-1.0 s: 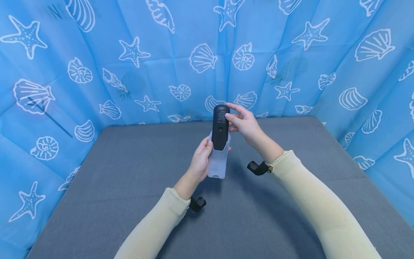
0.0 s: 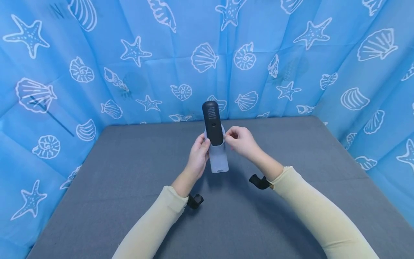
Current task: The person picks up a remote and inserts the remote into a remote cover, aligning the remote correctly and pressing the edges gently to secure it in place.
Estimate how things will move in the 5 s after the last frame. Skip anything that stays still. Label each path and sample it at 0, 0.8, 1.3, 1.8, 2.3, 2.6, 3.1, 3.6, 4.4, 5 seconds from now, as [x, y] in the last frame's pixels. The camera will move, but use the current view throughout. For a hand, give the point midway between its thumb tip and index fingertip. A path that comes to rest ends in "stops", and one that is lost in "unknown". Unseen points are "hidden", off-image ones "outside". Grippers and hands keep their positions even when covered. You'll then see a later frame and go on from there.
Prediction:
black remote control: [213, 126] [218, 131] [218, 132] [221, 132] [220, 133] [221, 134] [221, 134] [220, 134] [216, 133] [216, 134]
left hand: [213, 136] [216, 139] [216, 140] [218, 141] [217, 144] [216, 142] [217, 142] [220, 142] stops
right hand: [229, 137] [227, 129] [226, 132] [228, 132] [227, 131] [227, 132] [228, 130] [228, 129] [228, 140] [231, 141]

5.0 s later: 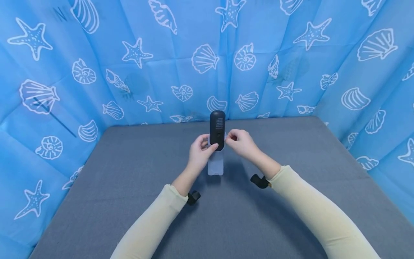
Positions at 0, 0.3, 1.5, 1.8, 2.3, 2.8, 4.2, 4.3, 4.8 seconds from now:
right hand: [231, 141] [231, 140] [229, 121] [229, 122] [228, 141] [229, 140] [229, 131] [229, 131] [228, 125]

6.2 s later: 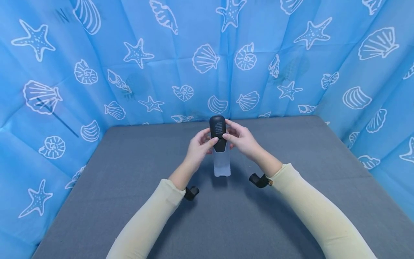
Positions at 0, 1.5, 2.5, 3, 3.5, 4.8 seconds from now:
translucent remote cover: [221, 157] [217, 155] [218, 157] [218, 154] [218, 149] [220, 154]
left hand: [218, 133] [212, 123] [213, 129] [214, 125] [218, 133] [218, 138]
right hand: [228, 126] [227, 143] [227, 143] [225, 137] [229, 130] [230, 123]

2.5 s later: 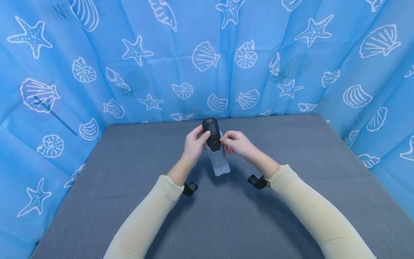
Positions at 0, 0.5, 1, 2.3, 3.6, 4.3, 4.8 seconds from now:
black remote control: [213, 138] [215, 135] [220, 131] [222, 135] [221, 135] [216, 133] [215, 135]
translucent remote cover: [218, 156] [218, 153] [218, 148] [220, 153] [220, 153] [218, 147] [216, 150]
left hand: [212, 127] [214, 124] [218, 132] [218, 137] [222, 137] [219, 133] [214, 121]
right hand: [226, 142] [225, 135] [229, 129] [230, 121] [229, 121] [229, 134] [229, 137]

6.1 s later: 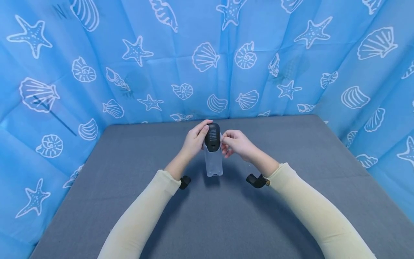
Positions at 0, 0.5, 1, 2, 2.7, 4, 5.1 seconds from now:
black remote control: [213, 142] [213, 144] [213, 144] [215, 134] [217, 136] [215, 144] [213, 144]
translucent remote cover: [213, 156] [214, 157] [215, 156] [214, 147] [216, 150] [211, 156] [210, 150]
left hand: [215, 123] [215, 125] [214, 125] [215, 135] [220, 136] [221, 139] [223, 143]
right hand: [226, 142] [226, 142] [226, 141] [226, 131] [229, 130] [226, 140] [232, 137]

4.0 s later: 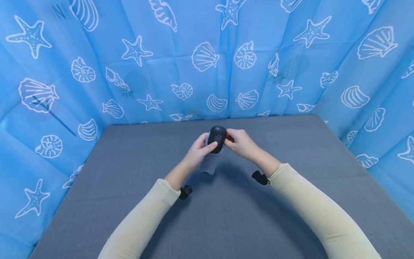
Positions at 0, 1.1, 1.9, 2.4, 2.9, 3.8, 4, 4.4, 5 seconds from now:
left hand: [221, 139] [223, 143] [220, 144] [221, 147] [221, 144] [221, 142] [220, 143] [220, 147] [221, 151]

